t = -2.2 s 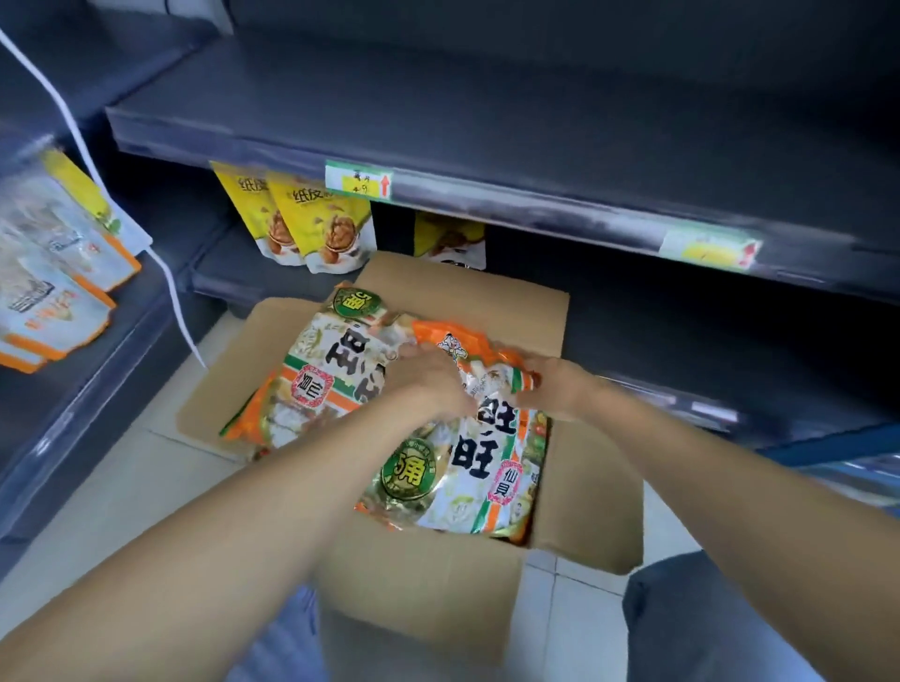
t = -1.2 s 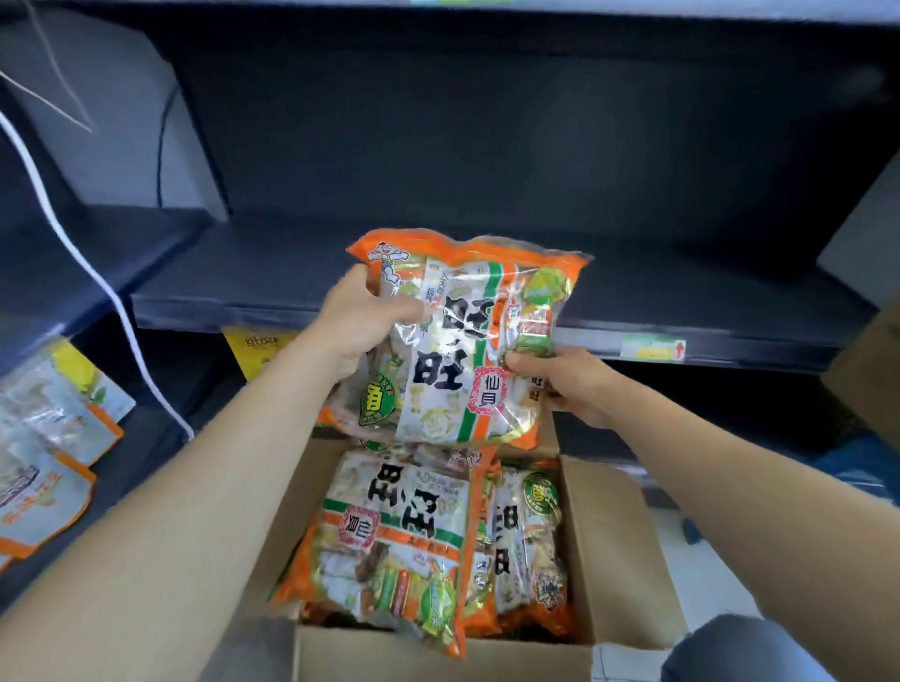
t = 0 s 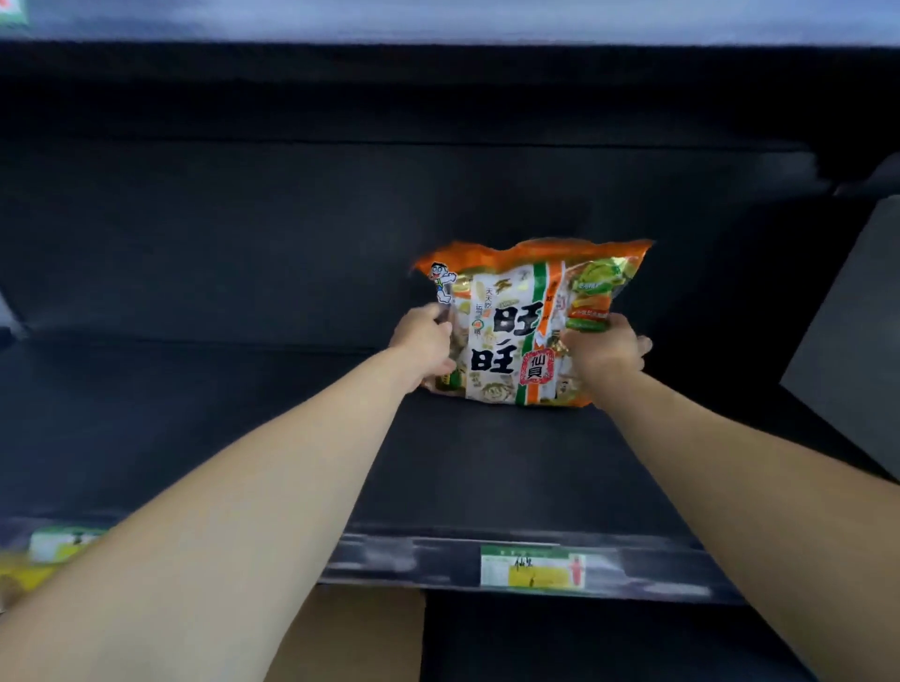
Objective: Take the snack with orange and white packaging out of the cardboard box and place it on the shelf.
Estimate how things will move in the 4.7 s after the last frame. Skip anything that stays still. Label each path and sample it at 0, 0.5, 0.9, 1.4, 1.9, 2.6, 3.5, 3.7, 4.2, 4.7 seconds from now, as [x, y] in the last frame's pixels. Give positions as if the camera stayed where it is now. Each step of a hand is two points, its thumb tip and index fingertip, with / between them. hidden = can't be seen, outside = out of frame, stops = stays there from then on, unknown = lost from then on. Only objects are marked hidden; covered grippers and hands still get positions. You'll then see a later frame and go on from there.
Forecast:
orange and white rice cracker bag: [523, 323] [518, 308] [537, 293] stops
orange and white rice cracker bag: outside outside outside outside outside outside [94, 404] [325, 366] [466, 358] [494, 336]
left hand: [444, 325]/[451, 304] [456, 340]/[443, 297] [336, 407]/[363, 398] outside outside outside [95, 405]/[41, 413] [283, 377]/[297, 378] [415, 396]/[334, 375] [463, 401]/[428, 356]
right hand: [569, 326]/[594, 316] [562, 353]/[586, 310] [398, 426]/[401, 394] outside outside outside [241, 374]/[246, 276] [404, 332]/[392, 259] [523, 352]/[475, 289] [542, 391]/[590, 365]

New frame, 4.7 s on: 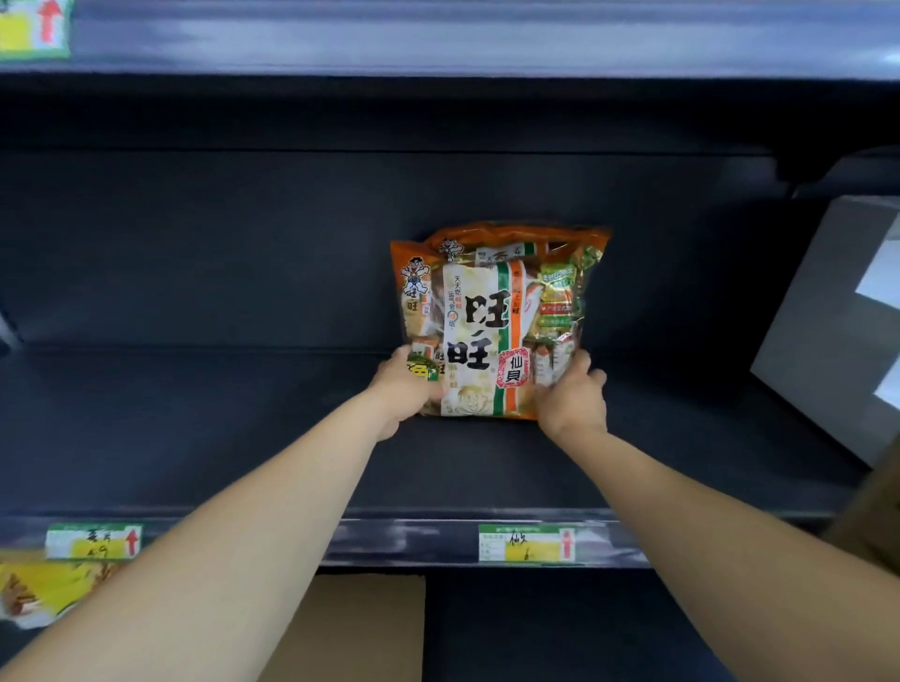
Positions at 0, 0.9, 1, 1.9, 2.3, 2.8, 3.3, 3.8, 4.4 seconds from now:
orange and white rice cracker bag: outside outside outside outside [258, 446] [519, 333] [518, 337] [557, 322] [557, 322]
left hand: [458, 392]/[423, 352] outside outside outside [24, 501]/outside [441, 378]/[400, 318] [454, 382]/[432, 326] [274, 495]/[289, 465] outside
right hand: [531, 381]/[574, 356] outside outside outside [230, 515]/[256, 494] [554, 353]/[592, 326] [570, 371]/[608, 345] [352, 520]/[344, 507] outside

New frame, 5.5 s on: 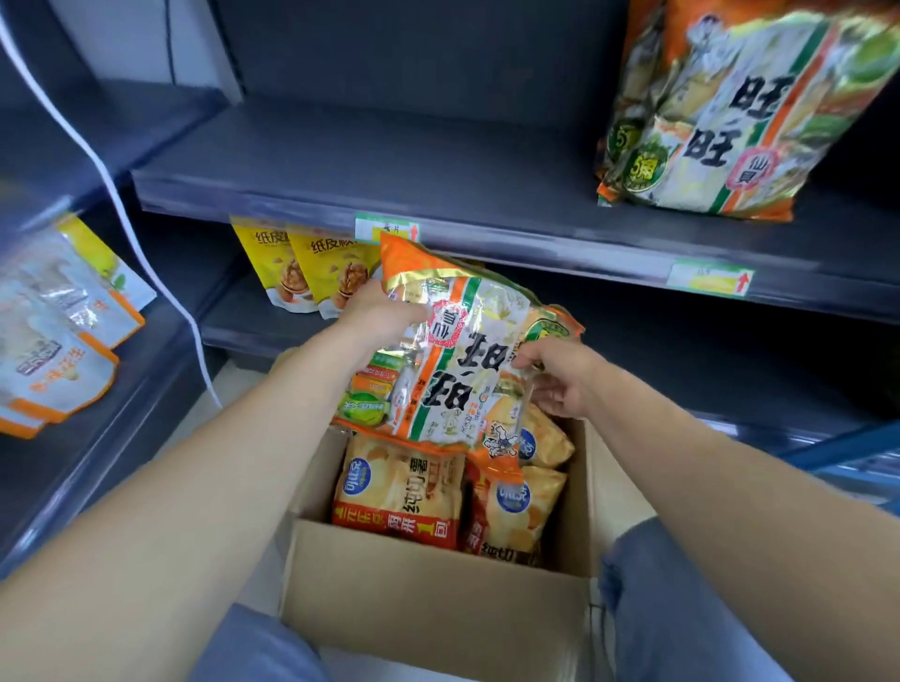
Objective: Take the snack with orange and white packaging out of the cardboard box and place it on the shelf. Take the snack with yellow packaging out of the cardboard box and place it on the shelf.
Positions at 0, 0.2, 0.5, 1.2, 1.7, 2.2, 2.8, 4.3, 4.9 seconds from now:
orange and white rice cracker bag: [450, 359] [465, 277] [523, 176] [679, 96] [658, 72] [718, 124] [710, 126] [658, 187] [658, 187]
yellow potato chip bag: [541, 439] [541, 439] [541, 439] [541, 439] [541, 439] [541, 439] [541, 439] [523, 436] [529, 433]
left hand: [437, 301]/[402, 288] [436, 211]/[403, 206] [473, 103]/[432, 101] [626, 54]/outside [567, 27]/[562, 28] [648, 133]/[600, 148] [645, 171]/[622, 119] [408, 415]/[370, 393] [443, 437]/[391, 402]
right hand: [511, 372]/[520, 367] [527, 273]/[532, 271] [572, 174]/[634, 130] [693, 33]/outside [704, 106]/[823, 115] [752, 151]/[787, 167] [729, 162]/[777, 163] [530, 458]/[536, 413] [535, 451]/[539, 411]

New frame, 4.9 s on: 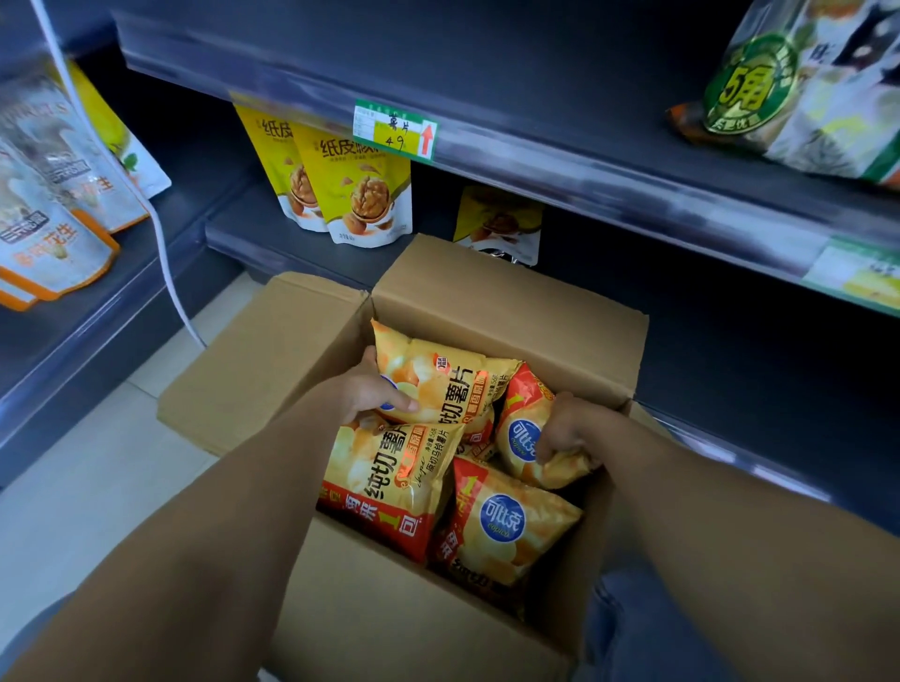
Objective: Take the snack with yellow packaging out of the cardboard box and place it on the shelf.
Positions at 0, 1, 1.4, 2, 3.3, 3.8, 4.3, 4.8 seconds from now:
yellow potato chip bag: [439, 382] [414, 288] [340, 89] outside outside outside outside outside
yellow potato chip bag: [537, 433] [536, 420] [530, 323] outside outside outside outside outside
left hand: [426, 413]/[383, 355] [364, 317]/[349, 250] [267, 139]/[262, 85] outside outside outside outside outside
right hand: [537, 459]/[559, 409] [578, 393]/[585, 384] [604, 260]/[603, 243] outside outside outside outside outside

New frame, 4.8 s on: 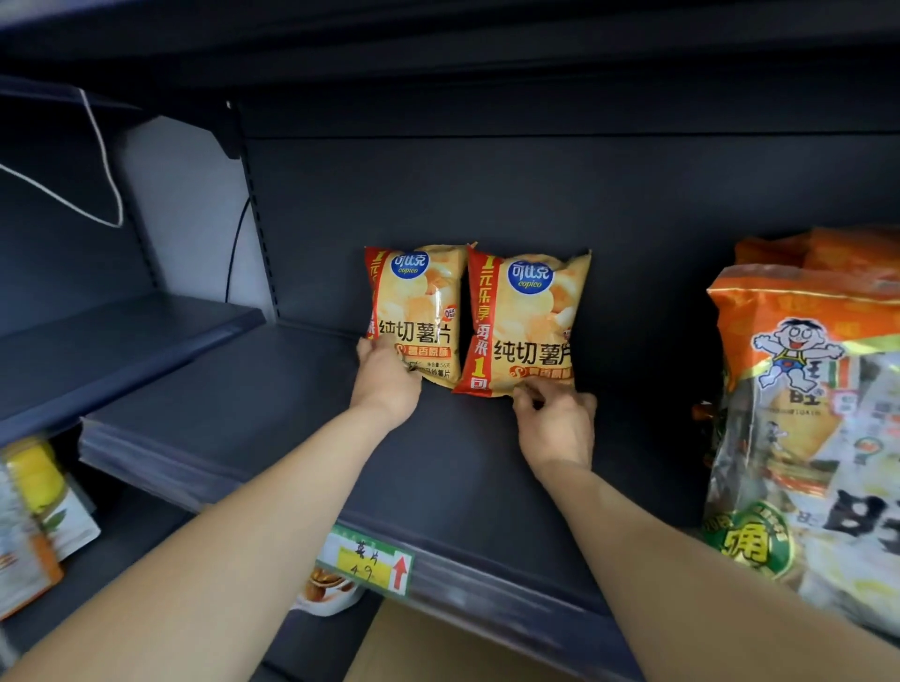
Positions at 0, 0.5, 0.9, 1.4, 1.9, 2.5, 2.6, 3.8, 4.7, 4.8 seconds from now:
yellow potato chip bag: [418, 312] [413, 259] stops
yellow potato chip bag: [523, 323] [531, 265] stops
yellow potato chip bag: outside outside outside outside outside outside outside outside [321, 357] [345, 366]
yellow potato chip bag: outside outside outside outside outside outside outside outside [527, 396] [535, 402]
left hand: [412, 367]/[398, 338] [342, 462]/[368, 443] outside outside outside outside outside outside [326, 357]/[294, 312] [339, 383]/[321, 346]
right hand: [524, 385]/[526, 378] [465, 475]/[471, 444] outside outside outside outside outside outside [579, 336]/[584, 337] [577, 348]/[582, 344]

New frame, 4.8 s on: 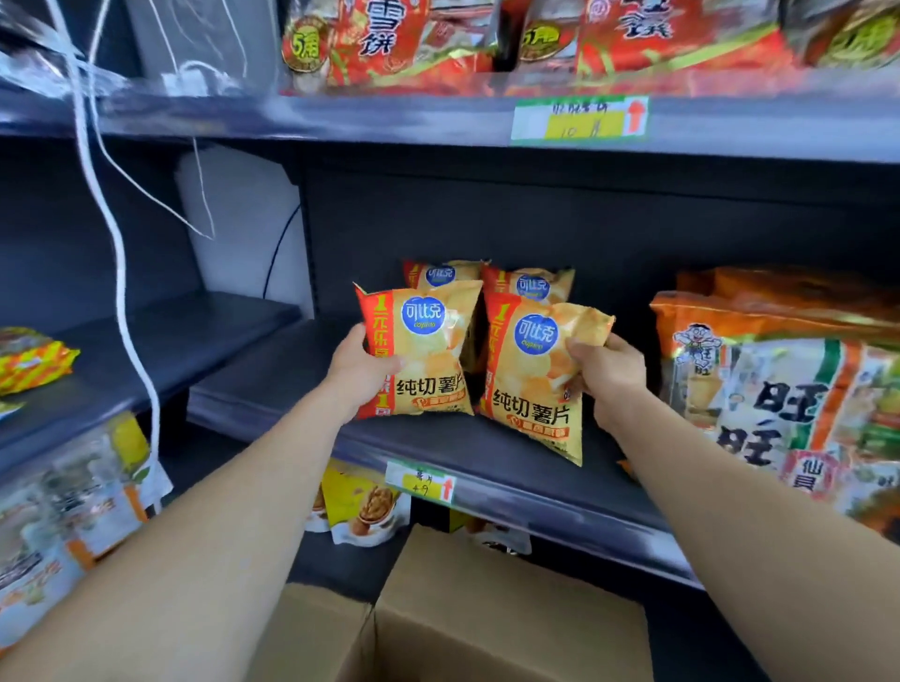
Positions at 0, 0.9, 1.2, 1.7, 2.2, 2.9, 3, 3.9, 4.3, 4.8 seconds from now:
yellow potato chip bag: [415, 349] [437, 345] [434, 337] [410, 359] stops
yellow potato chip bag: [541, 373] [536, 344] [536, 344] [530, 350] [530, 350] [530, 350] [530, 350] [530, 350] [530, 350] hidden
yellow potato chip bag: outside outside outside outside outside outside outside outside outside [254, 386]
yellow potato chip bag: outside outside outside outside outside outside outside outside [384, 631] [516, 391]
left hand: [405, 361]/[389, 336] [435, 384]/[402, 369] [431, 391]/[387, 360] [433, 487]/[441, 481] outside outside outside outside [229, 544]/[213, 542] [276, 418]/[287, 408]
right hand: [567, 340]/[570, 338] [547, 384]/[570, 391] [544, 392]/[552, 397] [493, 478]/[496, 493] outside outside outside [473, 675]/[502, 671] [464, 506]/[461, 518] [565, 362]/[568, 357]

